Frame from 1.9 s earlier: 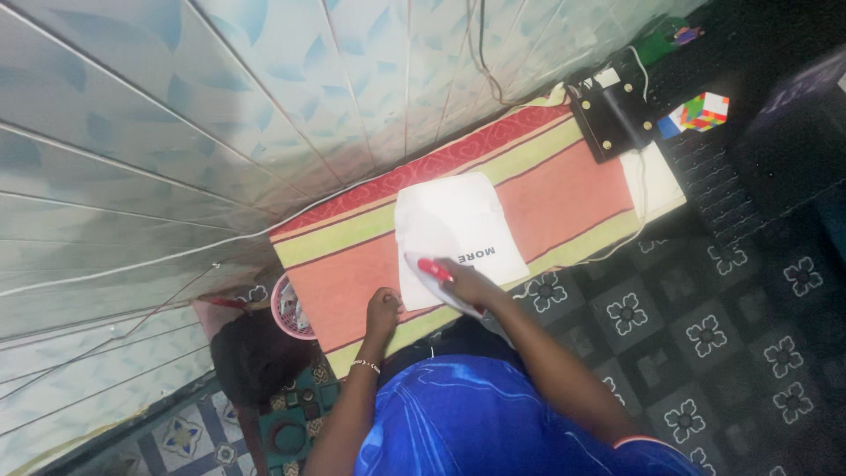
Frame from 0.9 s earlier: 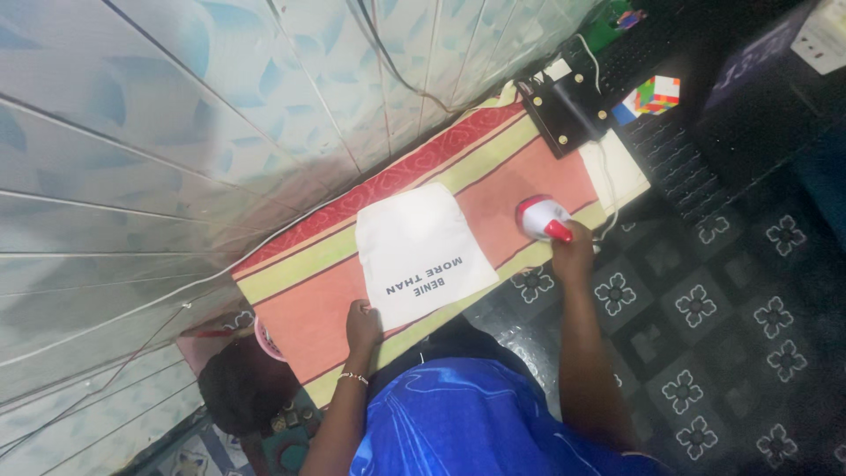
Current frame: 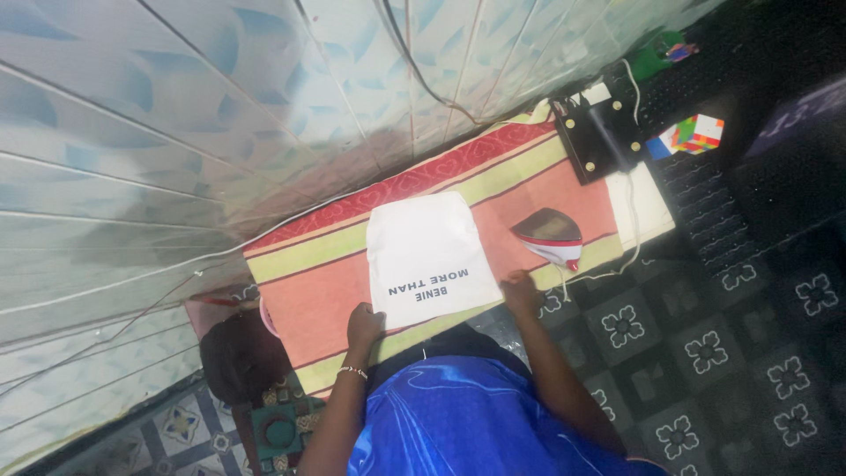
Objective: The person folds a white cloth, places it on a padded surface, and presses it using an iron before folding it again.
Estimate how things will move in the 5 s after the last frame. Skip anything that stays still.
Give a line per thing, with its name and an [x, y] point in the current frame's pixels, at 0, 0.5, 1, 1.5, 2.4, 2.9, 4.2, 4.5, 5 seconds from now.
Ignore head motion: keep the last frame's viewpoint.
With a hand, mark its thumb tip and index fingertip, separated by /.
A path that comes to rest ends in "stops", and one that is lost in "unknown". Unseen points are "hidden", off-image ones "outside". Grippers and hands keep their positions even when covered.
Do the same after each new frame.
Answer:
white cloth with printed text: [428, 259] [431, 268] [407, 264] stops
red and white iron: [550, 238] [550, 238] [550, 238] [550, 238] [511, 233] [415, 267] [436, 245] [434, 256] [428, 257]
left hand: [382, 314]/[373, 317] [380, 318]/[375, 298] [332, 287]/[322, 260] [383, 305]/[383, 292] [398, 254]/[401, 227] [381, 292]/[365, 254] stops
right hand: [500, 279]/[509, 273] [498, 283]/[502, 273] [505, 227]/[504, 211] [521, 284]/[535, 276] [511, 251]/[519, 246] [413, 282]/[414, 247] [438, 241]/[456, 221] [433, 256]/[453, 233] [431, 253]/[447, 232]

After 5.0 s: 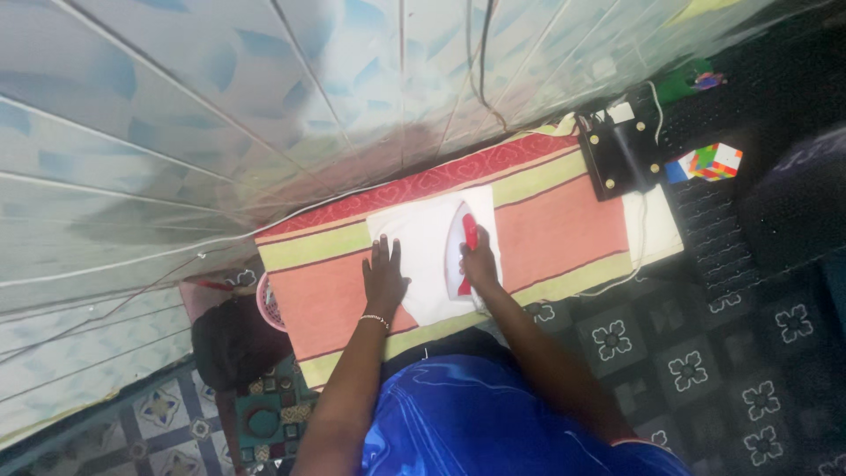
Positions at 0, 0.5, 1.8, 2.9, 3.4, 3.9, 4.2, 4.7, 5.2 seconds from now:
red and white iron: [464, 247] [421, 265] [437, 315] [445, 289] [515, 301] [615, 248] [629, 232] stops
left hand: [408, 281]/[395, 240] [388, 279]/[382, 252] [385, 273]/[386, 250] [402, 290]/[381, 250] [401, 292]/[380, 252] [403, 292]/[381, 265] [402, 291]/[387, 291] stops
right hand: [464, 244]/[480, 225] [427, 264]/[433, 237] [441, 319]/[440, 287] [435, 299]/[444, 270] [505, 296]/[521, 276] [607, 262]/[616, 255] [608, 250]/[626, 239] [603, 249]/[625, 237] [495, 270]/[499, 265]

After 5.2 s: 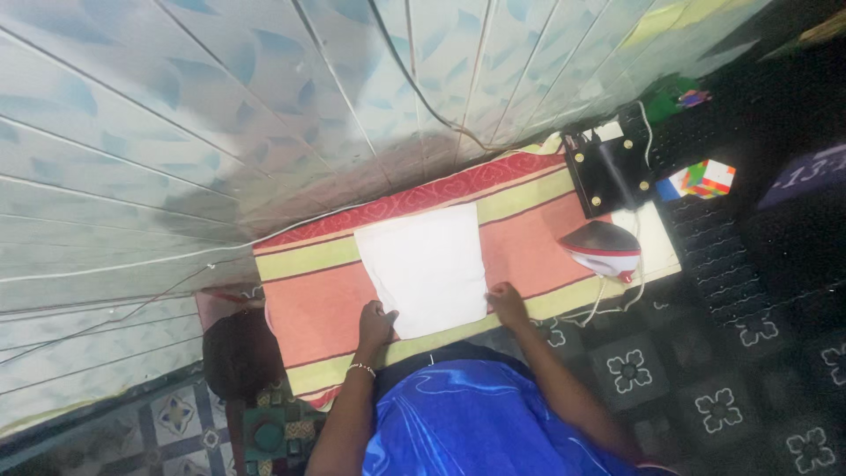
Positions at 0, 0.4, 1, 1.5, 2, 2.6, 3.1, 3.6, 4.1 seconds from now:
white cloth with printed text: [424, 270] [425, 272] [419, 258] [415, 265] [475, 282] [436, 272] [432, 275] stops
left hand: [397, 311]/[383, 311] [393, 311]/[386, 311] [436, 316]/[423, 287] [426, 302]/[428, 288] [447, 337]/[457, 320] [398, 342]/[401, 341] [413, 341]/[411, 332] [410, 328]/[403, 323] [399, 324]/[397, 317]
right hand: [485, 290]/[490, 286] [474, 285]/[483, 288] [450, 277]/[458, 268] [444, 288]/[441, 287] [520, 258]/[526, 247] [439, 318]/[438, 303] [480, 331]/[483, 310] [485, 325]/[487, 318] [488, 324]/[485, 312]

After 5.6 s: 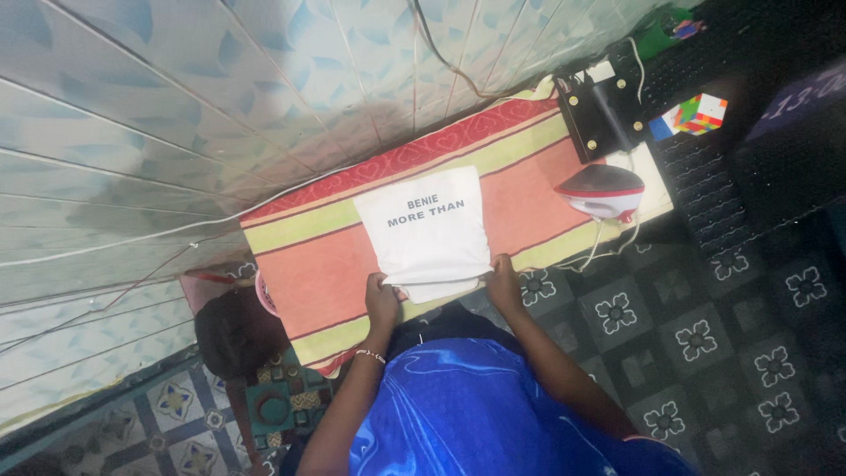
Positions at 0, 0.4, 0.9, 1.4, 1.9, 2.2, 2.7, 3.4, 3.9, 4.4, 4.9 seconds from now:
white cloth with printed text: [426, 234] [424, 236] [423, 236] [421, 233] [425, 240] [421, 242] [418, 243] [412, 212] [409, 206] [405, 204] [402, 212]
left hand: [387, 286]/[390, 280] [383, 296]/[385, 285] [385, 294]/[379, 281] [381, 292]/[381, 281] [377, 302]/[385, 297] [382, 312]/[385, 303] [385, 298]/[374, 302] [361, 229]/[352, 222] [396, 241]/[394, 226] [406, 231]/[395, 220] [406, 230]/[409, 222]
right hand: [490, 272]/[495, 262] [497, 271]/[498, 266] [493, 274]/[490, 266] [495, 270]/[490, 261] [495, 277]/[491, 270] [488, 271]/[491, 273] [476, 270]/[486, 269] [476, 207]/[478, 202] [465, 220]/[470, 211] [455, 214]/[470, 203] [455, 216]/[461, 214]

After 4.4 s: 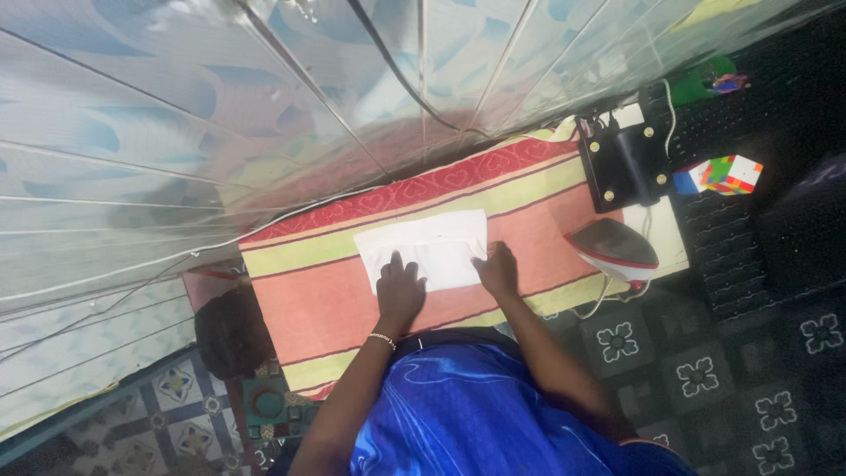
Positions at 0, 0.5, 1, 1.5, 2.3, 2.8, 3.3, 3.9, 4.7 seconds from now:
white cloth with printed text: [424, 249] [421, 255] [396, 261] [391, 264] [393, 268] [402, 289] [420, 293] [470, 312] [681, 470]
left hand: [424, 281]/[414, 267] [424, 279]/[427, 270] [380, 295]/[388, 288] [380, 291]/[377, 292] [392, 290]/[395, 287] [412, 299]/[418, 291] [395, 318]/[402, 299] [459, 328]/[464, 303] [639, 445]/[649, 437]
right hand: [474, 259]/[490, 249] [473, 261]/[479, 259] [421, 268]/[425, 247] [390, 300]/[389, 290] [405, 319]/[402, 288] [412, 301]/[416, 282] [431, 327]/[429, 298] [496, 348]/[488, 349] outside

